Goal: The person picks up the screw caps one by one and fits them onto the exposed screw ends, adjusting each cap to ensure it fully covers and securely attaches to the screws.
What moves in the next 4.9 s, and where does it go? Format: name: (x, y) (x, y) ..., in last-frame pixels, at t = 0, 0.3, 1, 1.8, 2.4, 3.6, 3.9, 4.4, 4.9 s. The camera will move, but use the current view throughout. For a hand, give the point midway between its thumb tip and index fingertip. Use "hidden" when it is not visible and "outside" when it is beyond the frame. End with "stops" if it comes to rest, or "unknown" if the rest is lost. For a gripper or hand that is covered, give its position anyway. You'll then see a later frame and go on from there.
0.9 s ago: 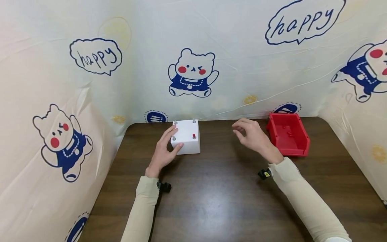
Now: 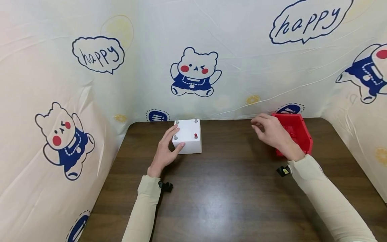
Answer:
right hand: (246, 126) (251, 125) (262, 121) (272, 119) (279, 123) (282, 137) (280, 138) stops

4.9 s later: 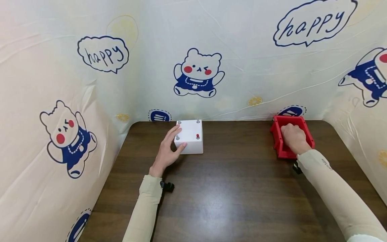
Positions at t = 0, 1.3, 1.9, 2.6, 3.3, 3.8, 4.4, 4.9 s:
small red screw cap: hidden hidden hidden hidden hidden (281, 126) (275, 122) (269, 121)
right hand: (280, 140) (282, 135) (283, 132) (280, 128) (279, 124) (276, 124) (271, 122) (265, 121)

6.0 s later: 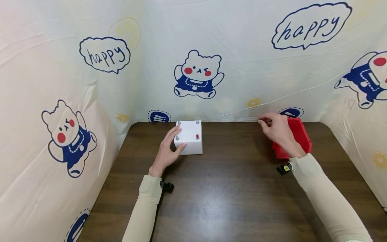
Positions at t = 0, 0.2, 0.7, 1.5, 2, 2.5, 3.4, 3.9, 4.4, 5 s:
small red screw cap: (259, 120) (257, 120) (253, 121) (247, 120) (244, 119) (241, 119) (236, 117) (232, 116) (229, 116) (225, 116)
right hand: (254, 120) (252, 120) (249, 120) (242, 120) (239, 119) (236, 118) (230, 116) (226, 116) (223, 115) (220, 115)

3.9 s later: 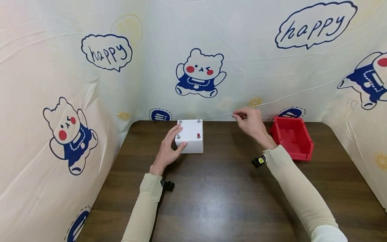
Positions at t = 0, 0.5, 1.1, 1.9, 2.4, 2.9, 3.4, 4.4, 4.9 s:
small red screw cap: (233, 116) (230, 115) (227, 116) (221, 115) (218, 115) (214, 114) (211, 115) (206, 116) (203, 116)
right hand: (228, 115) (225, 115) (221, 115) (216, 114) (213, 114) (208, 113) (204, 114) (200, 116) (197, 116)

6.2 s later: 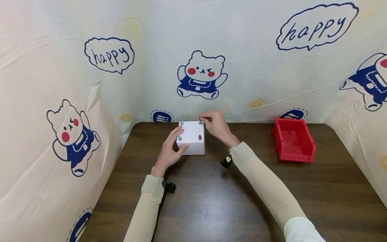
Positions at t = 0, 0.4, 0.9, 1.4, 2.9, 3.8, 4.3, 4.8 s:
right hand: (194, 118) (194, 118) (194, 118) (194, 119) (194, 121) (196, 121) (199, 121) (203, 122)

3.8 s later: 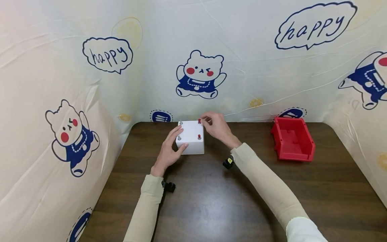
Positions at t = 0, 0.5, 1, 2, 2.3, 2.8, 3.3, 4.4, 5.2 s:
right hand: (195, 120) (198, 121) (202, 122) (212, 123) (218, 121) (225, 124) (232, 121) (244, 119) (256, 118)

